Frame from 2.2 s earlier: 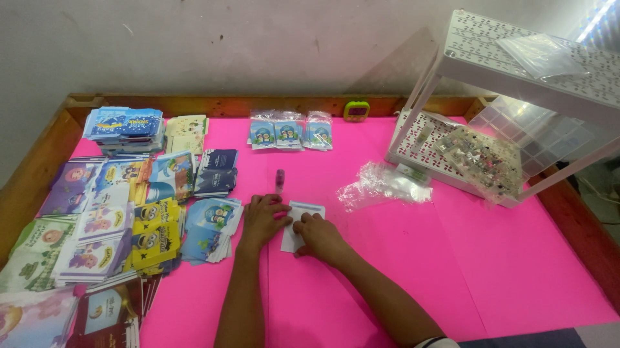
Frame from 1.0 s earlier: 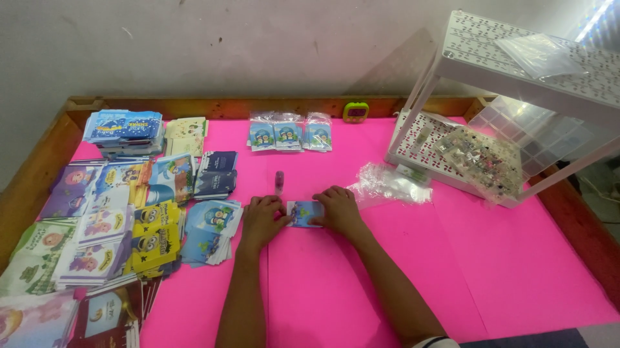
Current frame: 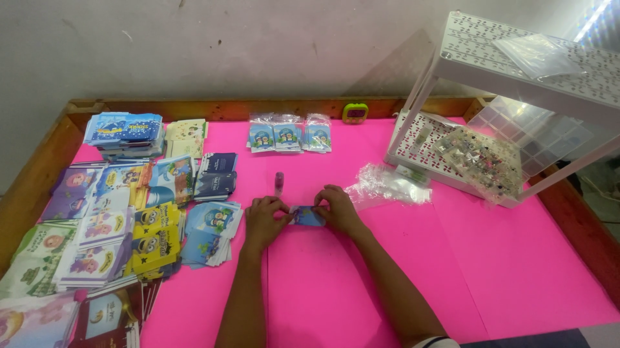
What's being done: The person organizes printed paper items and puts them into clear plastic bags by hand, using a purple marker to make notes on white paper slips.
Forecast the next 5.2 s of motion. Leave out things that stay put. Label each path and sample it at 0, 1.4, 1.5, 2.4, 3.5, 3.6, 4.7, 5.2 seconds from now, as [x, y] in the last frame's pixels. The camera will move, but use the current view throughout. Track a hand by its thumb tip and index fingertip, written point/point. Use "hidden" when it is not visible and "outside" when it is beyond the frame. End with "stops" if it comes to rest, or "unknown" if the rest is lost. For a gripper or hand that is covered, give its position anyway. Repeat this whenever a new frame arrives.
light blue cartoon paper envelope: [308, 216] [308, 205] [306, 203] [306, 201] [307, 203] [307, 208] [306, 204] [303, 199]
clear plastic bag: hidden hidden hidden hidden [349, 195] [346, 198] [333, 199] [317, 213]
left hand: [292, 215]/[288, 212] [297, 206]/[297, 205] [296, 205]/[295, 204] [297, 206]/[296, 200] [298, 211]/[304, 206] [303, 211]/[306, 209] [305, 209]/[302, 211] [301, 207]/[302, 206]
right hand: [316, 210]/[317, 205] [321, 204]/[319, 207] [318, 202]/[314, 202] [315, 199]/[313, 199] [334, 197]/[332, 189] [327, 199]/[327, 190] [331, 194]/[330, 194] [313, 210]/[316, 198]

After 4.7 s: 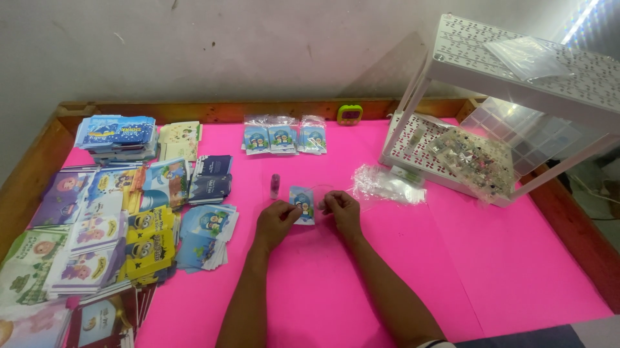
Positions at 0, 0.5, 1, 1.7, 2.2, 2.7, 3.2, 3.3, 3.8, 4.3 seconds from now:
light blue cartoon paper envelope: [302, 206] [299, 200] [297, 195] [300, 191] [296, 194] [299, 197] [301, 202] [302, 204] [306, 196] [304, 204]
clear plastic bag: [328, 200] [312, 215] [314, 228] [317, 232] [320, 229] [324, 229] [326, 230] [326, 229] [323, 223] [327, 224]
left hand: [300, 211]/[298, 212] [297, 209]/[298, 207] [288, 209]/[295, 203] [294, 207]/[300, 197] [286, 203]/[295, 203] [294, 208]/[296, 207] [296, 212]/[298, 212] [296, 213]/[298, 214] [297, 213]/[288, 189] [294, 211]/[287, 186]
right hand: [327, 196]/[326, 195] [309, 212]/[312, 200] [309, 215]/[310, 207] [310, 220]/[311, 212] [315, 218]/[314, 210] [316, 214]/[314, 206] [317, 209]/[315, 210] [316, 209]/[315, 210] [321, 205]/[319, 206] [317, 210]/[311, 206]

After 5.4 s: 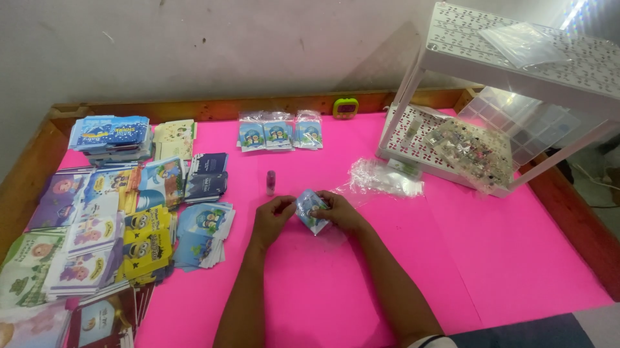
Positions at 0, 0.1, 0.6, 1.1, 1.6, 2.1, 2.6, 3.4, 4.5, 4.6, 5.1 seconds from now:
light blue cartoon paper envelope: [312, 212] [314, 213] [313, 219] stops
clear plastic bag: [321, 221] [321, 222] [318, 228] [314, 232] [315, 232] [311, 225] [313, 228] [310, 221] stops
left hand: [295, 205]/[296, 199] [300, 210]/[298, 200] [295, 212]/[300, 200] [298, 211]/[300, 205] [298, 210]/[299, 204] [292, 204]/[293, 203] [298, 211]/[298, 209] [282, 196]/[296, 203] [300, 212]/[302, 204] stops
right hand: [311, 216]/[309, 198] [311, 216]/[309, 197] [312, 213]/[309, 192] [311, 211]/[312, 203] [314, 223]/[307, 198] [313, 227]/[305, 204] [312, 224]/[306, 203] [311, 232]/[307, 215] [308, 228]/[303, 213] stops

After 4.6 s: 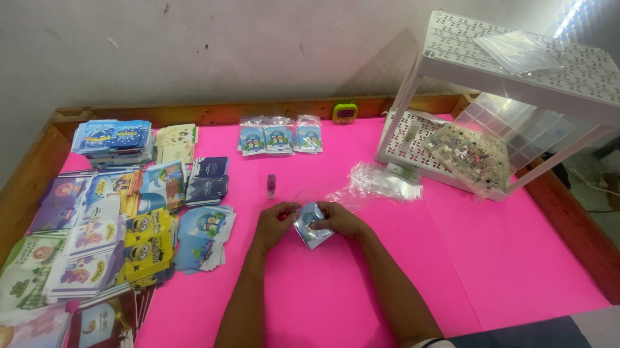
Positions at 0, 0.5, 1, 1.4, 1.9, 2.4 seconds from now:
light blue cartoon paper envelope: [313, 225] [312, 224] [311, 225] [311, 225] [319, 195] [320, 156]
clear plastic bag: [312, 224] [311, 223] [310, 223] [310, 223] [319, 192] [320, 154]
right hand: [309, 230]/[304, 216] [309, 228]/[305, 216] [310, 229]/[307, 216] [311, 225]/[309, 214] [325, 197]/[333, 186] [319, 176]/[325, 158]

